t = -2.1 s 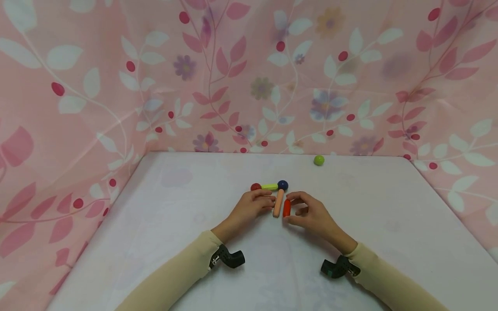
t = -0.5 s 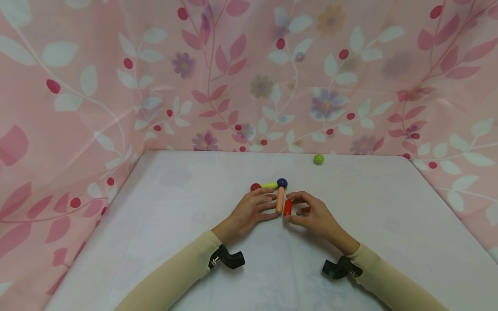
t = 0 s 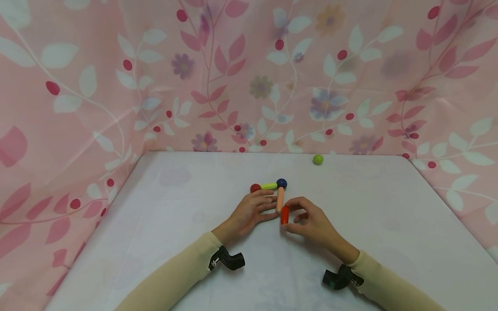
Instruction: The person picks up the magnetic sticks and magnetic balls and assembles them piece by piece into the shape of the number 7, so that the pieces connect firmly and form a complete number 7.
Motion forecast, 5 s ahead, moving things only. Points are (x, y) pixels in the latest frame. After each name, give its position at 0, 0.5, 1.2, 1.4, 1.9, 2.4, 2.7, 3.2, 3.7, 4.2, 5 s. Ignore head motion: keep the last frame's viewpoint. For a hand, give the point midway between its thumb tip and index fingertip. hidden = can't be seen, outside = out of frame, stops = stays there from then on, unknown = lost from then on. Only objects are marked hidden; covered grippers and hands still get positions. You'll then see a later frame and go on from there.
right hand: (283, 218) (279, 222) (277, 223) (277, 223) (277, 222) (276, 222) (275, 223) (276, 224) (276, 224) (278, 220) (312, 172)

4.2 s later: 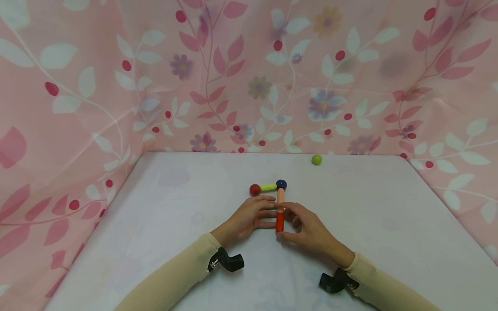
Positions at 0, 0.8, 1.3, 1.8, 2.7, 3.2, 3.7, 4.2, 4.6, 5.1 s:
green magnetic ball: (316, 160) (316, 160) (316, 160) (316, 159) (318, 163) (319, 163) (320, 163) (316, 166) (314, 172) (310, 179)
right hand: (277, 220) (311, 172) (317, 159) (318, 158) (318, 162) (317, 163) (317, 163) (313, 166) (311, 171) (307, 179)

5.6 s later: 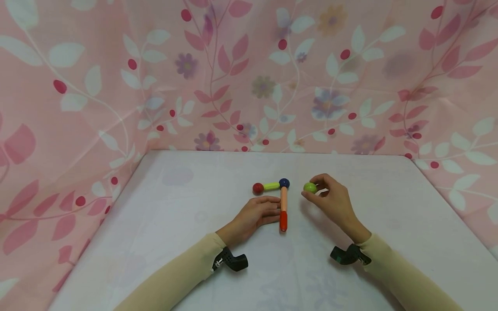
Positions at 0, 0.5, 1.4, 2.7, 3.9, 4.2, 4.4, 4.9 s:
green magnetic ball: (310, 188) (308, 194) (302, 206) (291, 223) (287, 229) (287, 230) stops
right hand: (306, 189) (305, 195) (297, 208) (286, 224) (283, 231) stops

